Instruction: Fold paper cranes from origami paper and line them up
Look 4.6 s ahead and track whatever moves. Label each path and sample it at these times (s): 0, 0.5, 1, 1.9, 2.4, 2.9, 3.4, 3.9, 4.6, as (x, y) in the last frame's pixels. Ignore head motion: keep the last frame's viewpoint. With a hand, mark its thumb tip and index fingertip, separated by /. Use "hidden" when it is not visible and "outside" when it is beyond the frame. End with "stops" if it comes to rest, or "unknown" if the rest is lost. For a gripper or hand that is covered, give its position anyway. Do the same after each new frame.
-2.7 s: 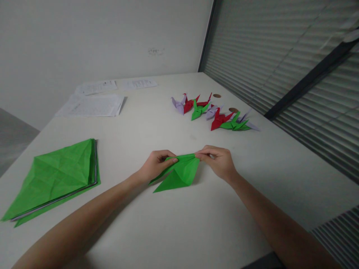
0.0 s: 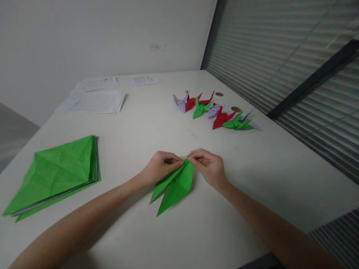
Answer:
partly folded green origami paper: (176, 182) (175, 185) (176, 184) (183, 168) (183, 167) (182, 174) (183, 180) (189, 174) (198, 166)
left hand: (183, 162)/(184, 166) (184, 163)/(185, 167) (184, 163)/(185, 167) (182, 157)/(182, 158) (181, 155)/(182, 157) (181, 161)/(183, 165) (184, 166)/(187, 167) (182, 165)/(181, 170) (180, 162)/(180, 171)
right hand: (189, 158)/(190, 160) (185, 161)/(187, 164) (186, 162)/(189, 163) (194, 152)/(194, 154) (194, 152)/(195, 155) (189, 159)/(190, 161) (187, 165)/(189, 168) (189, 162)/(192, 166) (201, 155)/(204, 157)

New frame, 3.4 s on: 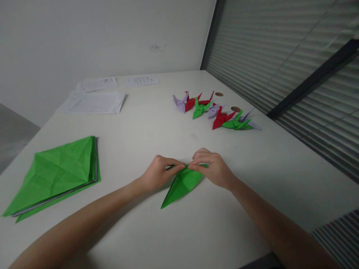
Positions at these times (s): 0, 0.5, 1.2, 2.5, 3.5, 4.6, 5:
partly folded green origami paper: (183, 180) (189, 174) (198, 166) (180, 186) (176, 177) (179, 167) (177, 169)
left hand: (184, 166)/(187, 167) (182, 165)/(181, 170) (180, 162)/(180, 171) (177, 180)/(177, 183) (182, 170)/(182, 163) (178, 174)/(173, 178) (175, 175)/(173, 176)
right hand: (187, 165)/(189, 168) (189, 162)/(191, 167) (201, 155)/(204, 157) (184, 175)/(188, 176) (192, 178)/(187, 179) (191, 174)/(189, 173) (194, 172)/(193, 172)

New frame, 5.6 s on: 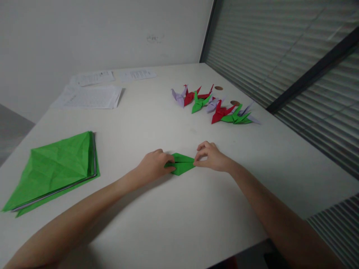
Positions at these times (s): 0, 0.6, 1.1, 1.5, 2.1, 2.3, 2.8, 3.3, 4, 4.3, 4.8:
partly folded green origami paper: (177, 164) (181, 145) (172, 143) (169, 143) (168, 143) (168, 143) (168, 143) (168, 143) (168, 143) (171, 145) (170, 144)
left hand: (173, 167)/(173, 166) (181, 152)/(179, 159) (177, 149)/(177, 147) (176, 149)/(175, 146) (174, 147)/(173, 143) (174, 147)/(172, 143) (173, 147)/(172, 143) (173, 146)/(172, 143) (173, 146)/(171, 143) (176, 150)/(175, 145) (174, 147)/(173, 143)
right hand: (194, 163)/(195, 163) (195, 146)/(196, 148) (186, 154)/(188, 155) (188, 149)/(190, 151) (189, 149)/(193, 148) (190, 148)/(193, 148) (193, 147)/(195, 148) (193, 147)/(196, 146) (191, 148)/(195, 140) (185, 153)/(188, 156) (190, 149)/(190, 157)

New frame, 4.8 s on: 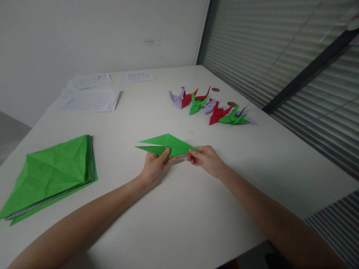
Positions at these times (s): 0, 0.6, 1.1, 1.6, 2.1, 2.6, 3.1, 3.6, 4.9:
partly folded green origami paper: (168, 146) (172, 147) (174, 147) (181, 145) (190, 142) (194, 140) (193, 139) (194, 140) (185, 143)
left hand: (172, 148)/(171, 145) (177, 153)/(177, 152) (178, 155)/(175, 157) (171, 148)/(174, 156) (171, 150)/(168, 145) (170, 150)/(170, 148) (170, 149)/(169, 148) (171, 151)/(170, 149) (173, 150)/(176, 157)
right hand: (188, 150)/(188, 158) (184, 155)/(187, 160) (181, 158)/(183, 159) (187, 153)/(190, 155) (186, 152)/(189, 153) (191, 149)/(195, 151) (191, 149)/(194, 150) (191, 150)/(194, 149) (188, 150)/(190, 161)

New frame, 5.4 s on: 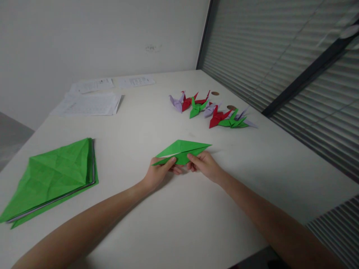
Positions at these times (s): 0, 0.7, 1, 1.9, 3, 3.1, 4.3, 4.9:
partly folded green origami paper: (181, 152) (181, 150) (179, 149) (194, 145) (179, 171) (179, 177) (179, 162) (179, 160)
left hand: (177, 158)/(180, 165) (175, 157)/(181, 165) (174, 156)/(180, 164) (184, 167)/(188, 163) (184, 169)/(188, 157) (183, 168)/(188, 155) (180, 173)/(181, 170) (179, 170)/(179, 171)
right hand: (187, 154)/(188, 169) (188, 153)/(188, 167) (190, 151)/(189, 165) (208, 138)/(210, 144) (189, 165)/(184, 144) (191, 168)/(188, 158) (184, 175)/(180, 165) (182, 169)/(179, 169)

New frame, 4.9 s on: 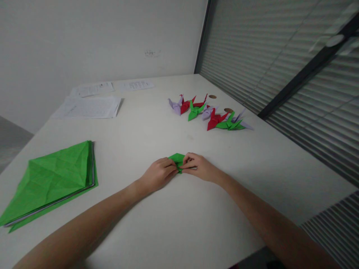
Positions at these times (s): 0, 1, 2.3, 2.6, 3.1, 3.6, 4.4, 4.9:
left hand: (178, 172)/(178, 173) (182, 178)/(182, 179) (182, 176)/(180, 180) (182, 177)/(180, 180) (183, 183)/(185, 180) stops
right hand: (181, 170)/(178, 171) (185, 165)/(186, 166) (187, 166)/(189, 168) stops

